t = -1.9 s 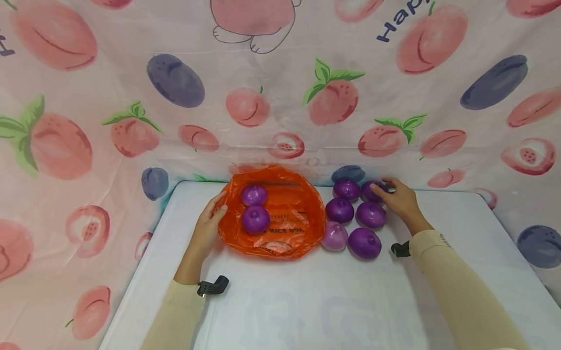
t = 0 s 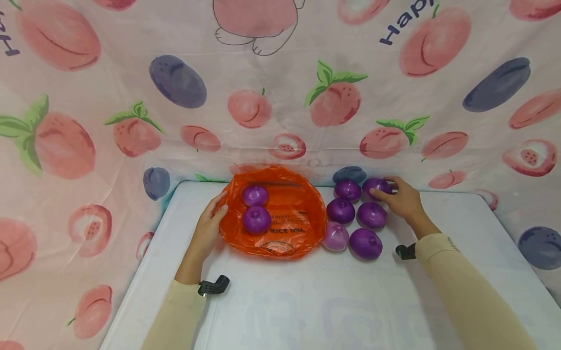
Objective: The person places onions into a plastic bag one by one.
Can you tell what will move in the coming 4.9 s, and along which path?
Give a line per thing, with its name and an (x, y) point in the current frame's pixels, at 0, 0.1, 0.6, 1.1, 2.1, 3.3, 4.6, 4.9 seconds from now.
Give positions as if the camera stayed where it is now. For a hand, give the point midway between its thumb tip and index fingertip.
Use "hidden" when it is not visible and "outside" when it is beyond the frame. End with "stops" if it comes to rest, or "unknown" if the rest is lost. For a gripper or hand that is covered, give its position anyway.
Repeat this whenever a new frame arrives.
purple onion: (375, 190) (375, 189) (375, 186) (366, 183) (329, 187) (290, 191) (274, 214) (272, 221)
right hand: (379, 184) (378, 183) (378, 181) (367, 177) (330, 182) (289, 183) (271, 210) (268, 217)

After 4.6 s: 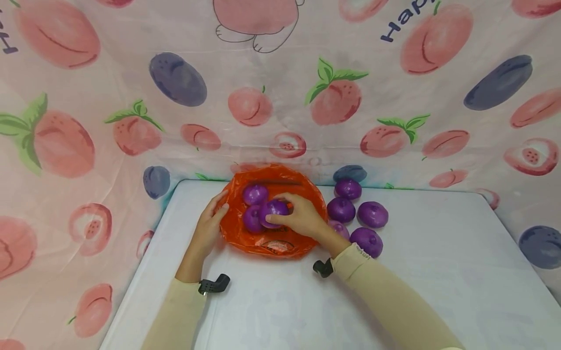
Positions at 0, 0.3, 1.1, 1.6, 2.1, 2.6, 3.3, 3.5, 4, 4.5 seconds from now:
purple onion: (274, 213) (272, 220) (263, 232) stops
right hand: (272, 209) (268, 216) (261, 226) (258, 229) (257, 229) (261, 223) (287, 193) (302, 185) (347, 174) (374, 189)

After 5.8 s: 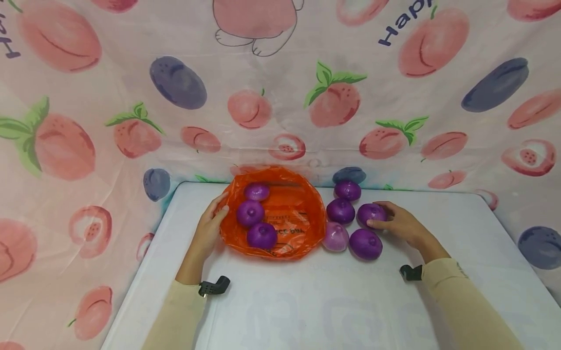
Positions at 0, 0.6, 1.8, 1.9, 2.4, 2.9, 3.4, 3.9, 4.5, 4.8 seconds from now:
purple onion: (372, 216) (375, 215) (347, 200) (343, 198) (320, 195) (298, 194) (284, 197) (277, 206) (270, 211) (270, 214)
right hand: (371, 213) (374, 211) (347, 196) (342, 194) (318, 191) (296, 188) (282, 192) (274, 202) (269, 208) (267, 212)

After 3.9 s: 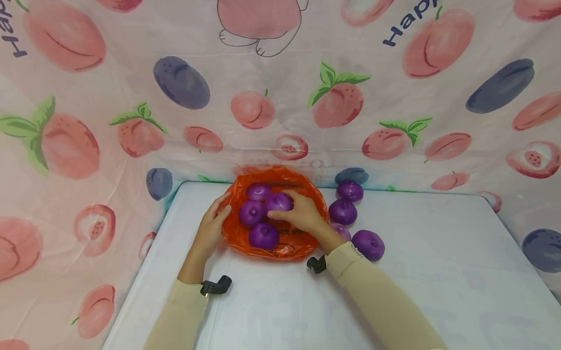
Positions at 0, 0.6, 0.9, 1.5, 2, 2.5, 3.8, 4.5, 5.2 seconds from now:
purple onion: (279, 206) (272, 211) (272, 214) stops
right hand: (276, 202) (271, 208) (269, 212) (269, 212) (270, 211) (275, 208) (322, 178) (355, 178) (359, 183)

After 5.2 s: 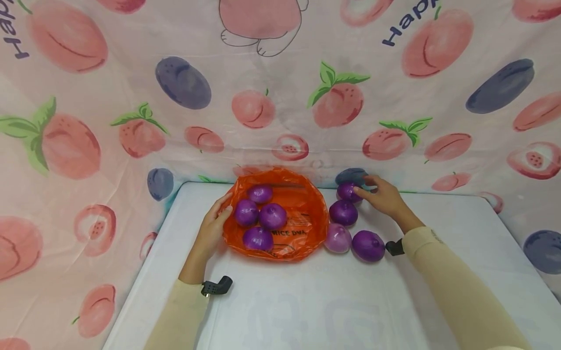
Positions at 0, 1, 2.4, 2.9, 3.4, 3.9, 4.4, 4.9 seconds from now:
purple onion: (349, 193) (350, 192) (352, 181) (327, 184) (301, 186) (288, 187) (282, 193) (279, 195)
right hand: (360, 184) (355, 189) (358, 178) (333, 180) (305, 183) (291, 182) (284, 187) (281, 190)

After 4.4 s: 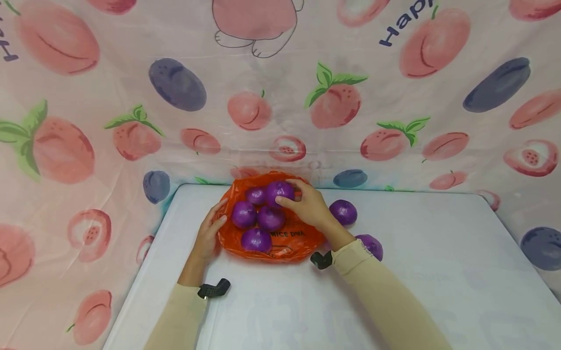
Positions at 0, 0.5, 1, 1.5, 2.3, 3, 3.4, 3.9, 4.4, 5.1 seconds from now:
right hand: (282, 188) (279, 191) (279, 190) (281, 190) (280, 197) (280, 195) (280, 195) (286, 190) (307, 180) (347, 203)

